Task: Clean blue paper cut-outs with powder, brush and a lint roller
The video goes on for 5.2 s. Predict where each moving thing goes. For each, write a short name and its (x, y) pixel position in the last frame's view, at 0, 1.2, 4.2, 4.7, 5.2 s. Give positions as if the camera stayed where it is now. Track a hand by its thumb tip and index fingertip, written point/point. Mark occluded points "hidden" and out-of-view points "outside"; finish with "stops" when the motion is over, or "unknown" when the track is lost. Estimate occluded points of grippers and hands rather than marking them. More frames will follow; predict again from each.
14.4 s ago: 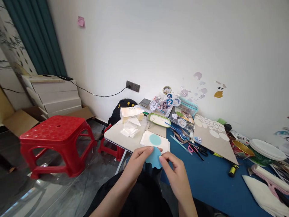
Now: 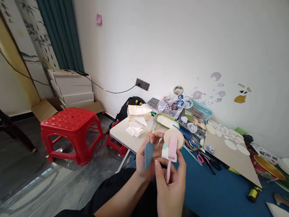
blue scalloped paper cut-out: (149, 154) (176, 156) (172, 149) stops
pink lint roller: (173, 146) (197, 146) outside outside outside
left hand: (154, 136)/(152, 144) (174, 150)/(177, 154) (162, 141)/(174, 141) unknown
right hand: (157, 161)/(174, 150) (185, 158)/(189, 152) outside outside outside

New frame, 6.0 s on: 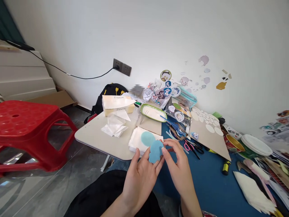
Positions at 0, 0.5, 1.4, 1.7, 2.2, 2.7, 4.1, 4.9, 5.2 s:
blue scalloped paper cut-out: (156, 151) (161, 140) (148, 139) (148, 139) (148, 139) (147, 139) (158, 132) (150, 146) (156, 138)
left hand: (140, 145)/(160, 138) (133, 142)/(148, 136) (117, 137)/(119, 133) (121, 137)/(123, 135) (119, 137)/(122, 136) (119, 136)/(121, 136) (141, 143)/(143, 142) (149, 142)/(147, 149) (125, 125)/(127, 128)
right hand: (165, 148)/(162, 146) (165, 135)/(163, 140) (164, 134)/(162, 137) (164, 143)/(162, 143) (147, 146)/(149, 135) (146, 145)/(147, 136) (166, 138)/(165, 141) (159, 137)/(158, 143) (163, 133)/(161, 139)

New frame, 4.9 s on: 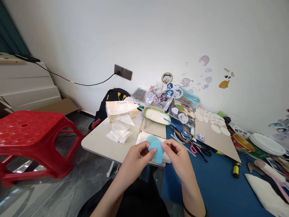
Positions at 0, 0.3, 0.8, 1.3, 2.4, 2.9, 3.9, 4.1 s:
blue scalloped paper cut-out: (157, 152) (161, 143) (154, 142) (152, 144) (152, 141) stops
small blue-and-white printed card: (201, 137) (201, 137) (201, 137) (201, 137) (201, 137) (198, 130) (185, 131) (185, 132)
left hand: (156, 148)/(153, 155) (130, 131)/(132, 133) (130, 134)/(132, 137) (130, 135)/(132, 136) (132, 134)/(133, 135) stops
right hand: (165, 142)/(164, 148) (168, 137)/(166, 142) (161, 137)/(159, 142) (158, 140)/(159, 143) (192, 156)/(189, 161) (201, 129)/(199, 131) (192, 134)/(186, 132) (192, 133)/(187, 131)

